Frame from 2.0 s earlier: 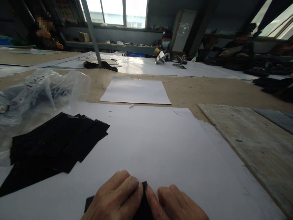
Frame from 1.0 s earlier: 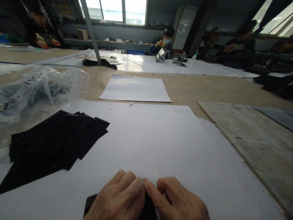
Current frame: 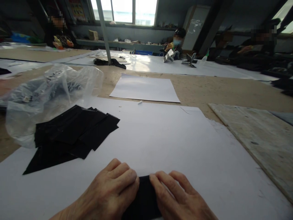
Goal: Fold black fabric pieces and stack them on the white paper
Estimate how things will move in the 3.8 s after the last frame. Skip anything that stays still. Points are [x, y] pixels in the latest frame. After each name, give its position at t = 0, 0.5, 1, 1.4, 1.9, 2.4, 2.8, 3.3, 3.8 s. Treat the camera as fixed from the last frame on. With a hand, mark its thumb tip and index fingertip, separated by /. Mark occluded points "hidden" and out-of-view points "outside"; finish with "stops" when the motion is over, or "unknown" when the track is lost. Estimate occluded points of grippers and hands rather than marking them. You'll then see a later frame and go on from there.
black fabric piece: [143, 198] [136, 203] [127, 203] [118, 209] [112, 203] [111, 205] [112, 203] [108, 203] [114, 208]
left hand: [134, 184]/[141, 188] [134, 190]/[136, 194] [115, 188]/[124, 196] [116, 191]/[121, 200] [97, 183]/[115, 186] [102, 188]/[107, 204] [87, 190]/[103, 197] [89, 208]/outside [87, 214]/outside
right hand: [163, 192]/[152, 185] [150, 191]/[142, 188] [151, 193]/[136, 181] [134, 187]/[127, 185] [132, 187]/[125, 186] [127, 184]/[121, 181] [123, 185]/[114, 192] [115, 188]/[106, 184] [112, 192]/[106, 199]

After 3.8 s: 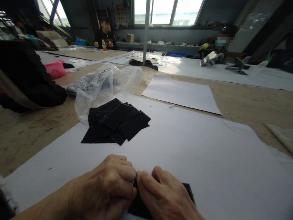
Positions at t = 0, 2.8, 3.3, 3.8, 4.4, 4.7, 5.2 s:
stack of black fabric pieces: [115, 122] [115, 122] [117, 121] [117, 122] [125, 119] [125, 122] [124, 129]
left hand: [126, 195]/[120, 205] [117, 115]/[112, 105] [102, 105]/[99, 106] unknown
right hand: [147, 185]/[140, 189] [181, 171]/[184, 183] [170, 132]/[171, 121] [124, 110]/[129, 105] [125, 102]/[128, 105] [123, 103]/[125, 107] [127, 104]/[128, 105]

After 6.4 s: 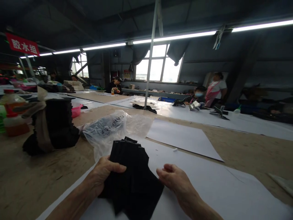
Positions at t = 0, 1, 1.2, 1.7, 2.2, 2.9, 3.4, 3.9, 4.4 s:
stack of black fabric pieces: [130, 177] [129, 173] [128, 175] [129, 175] [133, 176] [127, 170] [127, 169] [129, 167] [124, 162]
folded black fabric piece: hidden hidden hidden hidden hidden [145, 185] [169, 163] [134, 155] hidden
left hand: [125, 170]/[125, 160] [129, 167]/[127, 162] [130, 163]/[128, 162] [127, 172]/[126, 164] [129, 174]/[130, 162] [124, 163]/[124, 157] [125, 164]/[124, 156] [128, 160]/[128, 154] [122, 151]/[121, 148]
right hand: [158, 168]/[162, 164] [145, 163]/[149, 161] [134, 158]/[139, 159] [146, 159]/[148, 159] [141, 151]/[143, 152] [158, 191]/[153, 176] [175, 157]/[179, 159] [135, 150]/[133, 148] [139, 139]/[137, 147]

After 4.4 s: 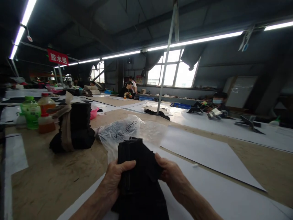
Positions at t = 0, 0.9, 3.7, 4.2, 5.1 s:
stack of black fabric pieces: [139, 174] [137, 168] [123, 131] hidden hidden
clear plastic bag: [128, 133] [128, 133] hidden hidden [130, 139]
right hand: [156, 151]/[152, 158] [145, 154]/[136, 159] [130, 120]/[128, 122] unknown

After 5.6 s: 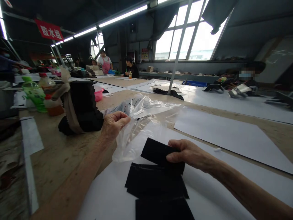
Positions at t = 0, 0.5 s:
folded black fabric piece: [163, 155] [154, 175]
right hand: [166, 160]/[167, 158] [154, 190]/[150, 172]

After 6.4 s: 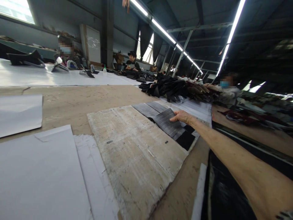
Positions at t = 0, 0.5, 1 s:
fanned gray and black fabric pieces: [173, 127] [175, 127] [123, 135]
right hand: [168, 115]/[169, 116] [170, 113]/[172, 113] [117, 103]/[122, 105]

